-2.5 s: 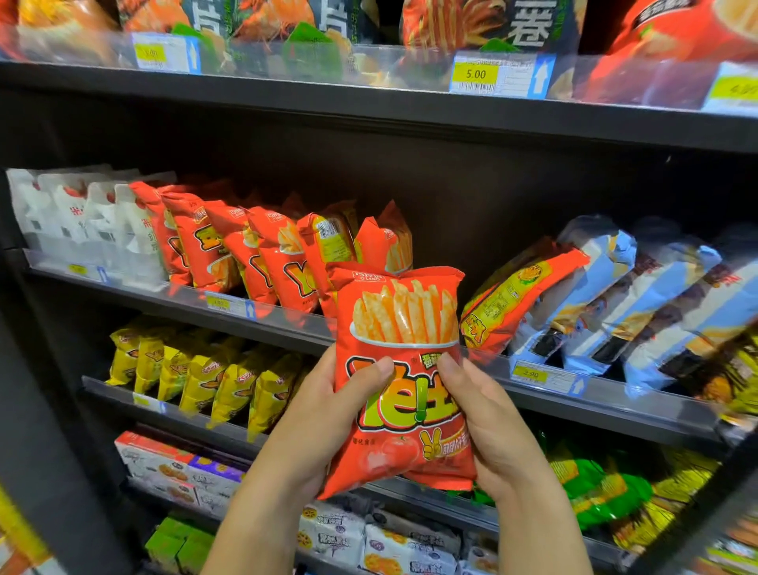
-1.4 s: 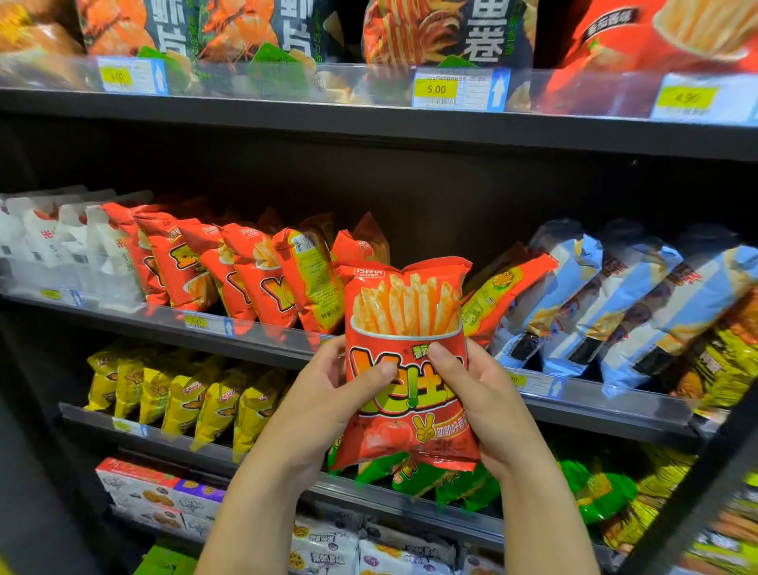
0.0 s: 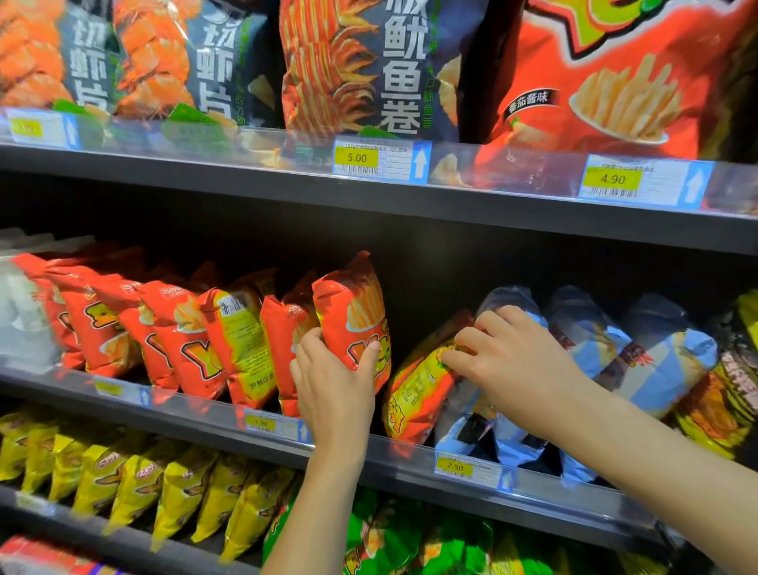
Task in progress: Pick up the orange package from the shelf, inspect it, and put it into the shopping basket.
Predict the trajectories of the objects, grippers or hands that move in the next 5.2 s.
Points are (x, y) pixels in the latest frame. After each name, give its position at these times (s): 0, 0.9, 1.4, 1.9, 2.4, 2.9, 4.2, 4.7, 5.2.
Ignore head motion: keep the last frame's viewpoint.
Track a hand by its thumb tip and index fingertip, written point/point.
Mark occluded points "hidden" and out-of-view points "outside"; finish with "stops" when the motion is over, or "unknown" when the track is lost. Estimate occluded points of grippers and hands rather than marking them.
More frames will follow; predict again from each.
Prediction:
orange potato stick bag: (354, 322) (346, 331) (350, 341) (350, 341) (350, 341) (350, 341) (350, 341) (350, 341) hidden
orange potato stick bag: (423, 382) (409, 376) (375, 344) (342, 384) (295, 436) (304, 497) (505, 560) outside outside
left hand: (375, 341)/(321, 333) (426, 379)/(373, 335) (391, 375)/(372, 327) (323, 398)/(319, 366) (272, 396)/(273, 379) (278, 387)/(278, 358) (482, 529)/(480, 497) outside outside
right hand: (482, 369)/(458, 359) (441, 352)/(422, 337) (404, 321)/(386, 280) (371, 347)/(379, 348) (330, 388)/(347, 378) (354, 366)/(353, 366) (541, 542)/(533, 504) outside outside

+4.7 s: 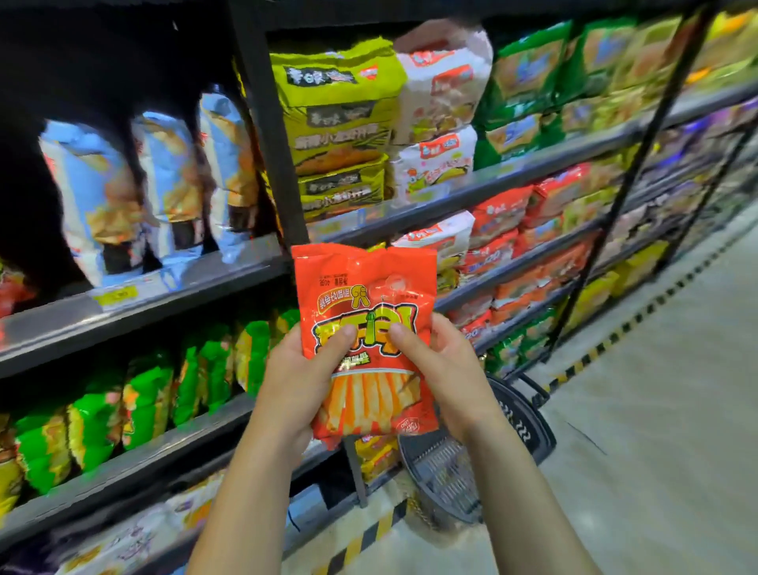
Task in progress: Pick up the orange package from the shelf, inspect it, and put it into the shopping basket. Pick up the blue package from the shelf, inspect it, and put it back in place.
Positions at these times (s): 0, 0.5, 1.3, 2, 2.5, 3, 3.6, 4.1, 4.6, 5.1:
orange potato stick bag: (367, 340) (485, 368) (483, 401) (458, 458) (449, 489) (451, 480) (452, 477) (452, 477) (452, 477) hidden
left hand: (353, 331)/(351, 319) (470, 368)/(459, 358) (473, 397)/(470, 395) (449, 454)/(446, 452) (444, 484)/(437, 483) (444, 480)/(440, 473) (447, 431)/(442, 422) (434, 368)/(419, 352) (296, 330)/(262, 305) (99, 338)/(49, 302)
right hand: (387, 329)/(393, 319) (504, 366)/(508, 364) (492, 401)/(496, 406) (462, 458)/(466, 464) (455, 487)/(460, 498) (454, 484)/(464, 495) (464, 443)/(477, 436) (443, 372)/(454, 349) (317, 340)/(317, 295) (141, 345)/(157, 283)

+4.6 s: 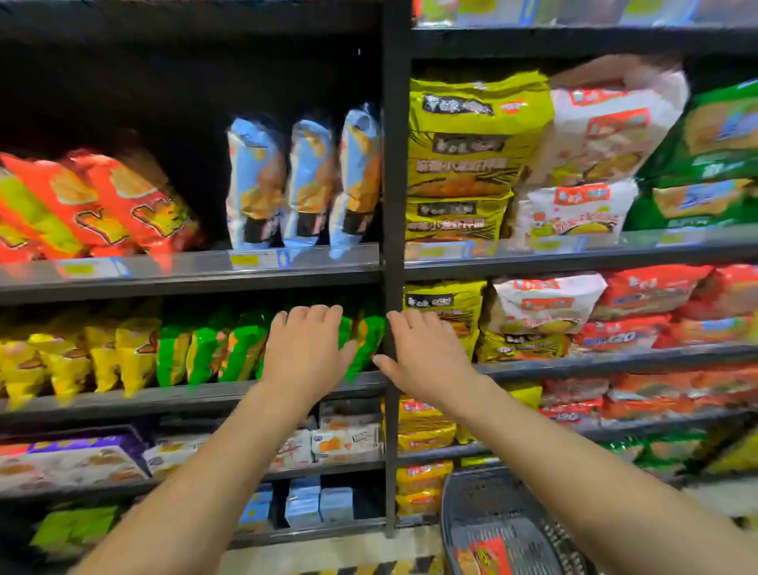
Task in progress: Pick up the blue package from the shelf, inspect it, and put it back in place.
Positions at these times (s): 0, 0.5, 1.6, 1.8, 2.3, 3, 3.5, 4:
blue shrimp stick bag: (253, 184) (253, 184) (252, 160) (240, 151) (185, 173) (207, 210) (188, 217) (203, 218)
left hand: (358, 337)/(339, 304) (206, 289)/(189, 251) (249, 203)/(227, 168) (216, 203)/(211, 148) (175, 194)/(156, 149) (49, 138)/(138, 158) (156, 169)/(170, 174) (178, 174)/(189, 174)
right hand: (374, 353)/(390, 311) (232, 304)/(262, 259) (311, 184)/(308, 145) (299, 175)/(298, 140) (213, 144)/(254, 117) (209, 165)/(225, 167) (221, 149)/(209, 176) (219, 146)/(215, 178)

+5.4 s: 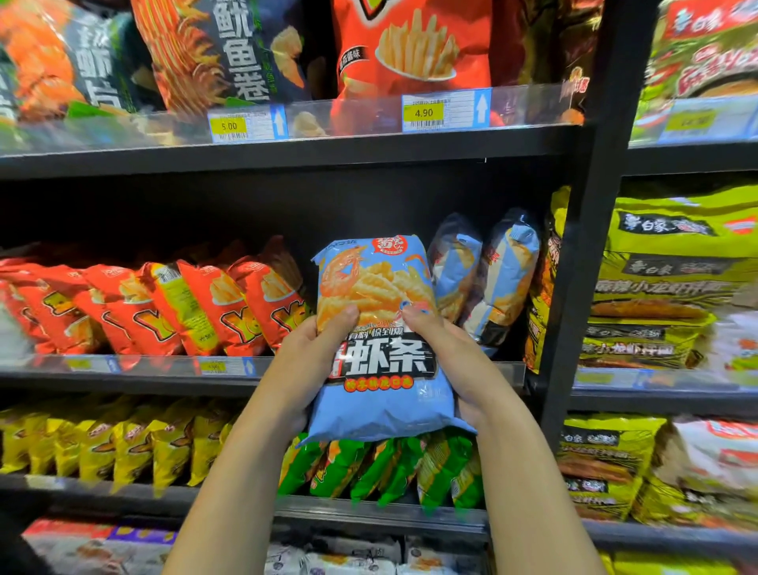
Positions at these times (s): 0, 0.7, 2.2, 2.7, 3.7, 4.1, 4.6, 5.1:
blue shrimp stick bag: (379, 338) (374, 360) (453, 351) (463, 361) (433, 337) (425, 309) (354, 271) (338, 263)
left hand: (358, 310)/(370, 319) (390, 342)/(351, 307) (370, 372)/(366, 328) (337, 316)/(369, 323) (349, 321)/(352, 309) (355, 339)/(354, 311) (341, 298)/(304, 282) (360, 275)/(308, 275)
right hand: (403, 311)/(394, 309) (390, 332)/(378, 316) (420, 374)/(422, 332) (426, 334)/(409, 327) (404, 330)/(396, 317) (396, 315)/(391, 304) (415, 290)/(476, 262) (409, 302)/(475, 273)

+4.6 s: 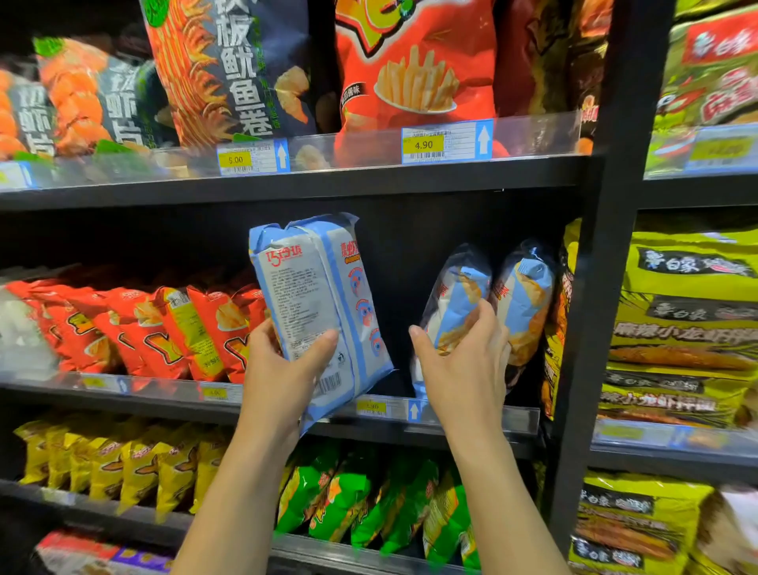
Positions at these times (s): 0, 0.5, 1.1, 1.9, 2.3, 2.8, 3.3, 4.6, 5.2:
blue shrimp stick bag: (320, 314) (326, 303) (326, 311) (321, 319) (310, 299) stops
blue shrimp stick bag: (455, 311) (446, 307) (428, 303) (413, 287) (392, 352) (411, 424) (422, 438) (397, 435) (400, 413)
left hand: (335, 332)/(300, 314) (361, 307)/(311, 304) (358, 331)/(310, 328) (342, 329)/(284, 314) (382, 348)/(327, 312) (398, 385)/(384, 364) (294, 356)/(350, 371) (373, 372)/(366, 358) (386, 467)/(363, 369)
right hand: (415, 325)/(482, 297) (413, 336)/(483, 308) (415, 332)/(475, 303) (411, 313)/(454, 274) (417, 365)/(422, 326) (420, 370)/(426, 358) (454, 386)/(428, 370) (409, 400)/(404, 383) (420, 439)/(421, 388)

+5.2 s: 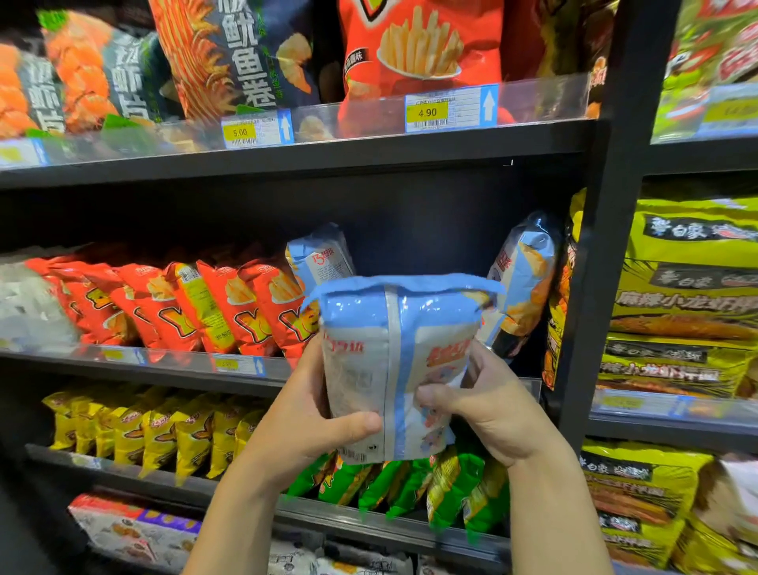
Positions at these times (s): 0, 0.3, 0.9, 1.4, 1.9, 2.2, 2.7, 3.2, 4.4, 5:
blue shrimp stick bag: (397, 365) (392, 369) (392, 363) (378, 344) (352, 356) (363, 364) (378, 350) (379, 344) (373, 294) (399, 265)
left hand: (388, 425)/(367, 336) (371, 337)/(373, 331) (354, 333)/(340, 309) (393, 356)/(367, 304) (364, 353)/(343, 322) (345, 350)/(357, 333) (356, 351)/(365, 331) (370, 375)/(357, 334) (385, 320)/(354, 288) (422, 280)/(383, 267)
right hand: (421, 402)/(423, 356) (410, 335)/(403, 339) (409, 335)/(397, 330) (400, 315)/(396, 300) (391, 330)/(407, 303) (412, 321)/(385, 334) (413, 313)/(401, 327) (419, 347)/(412, 325) (438, 312)/(497, 293) (474, 298)/(549, 281)

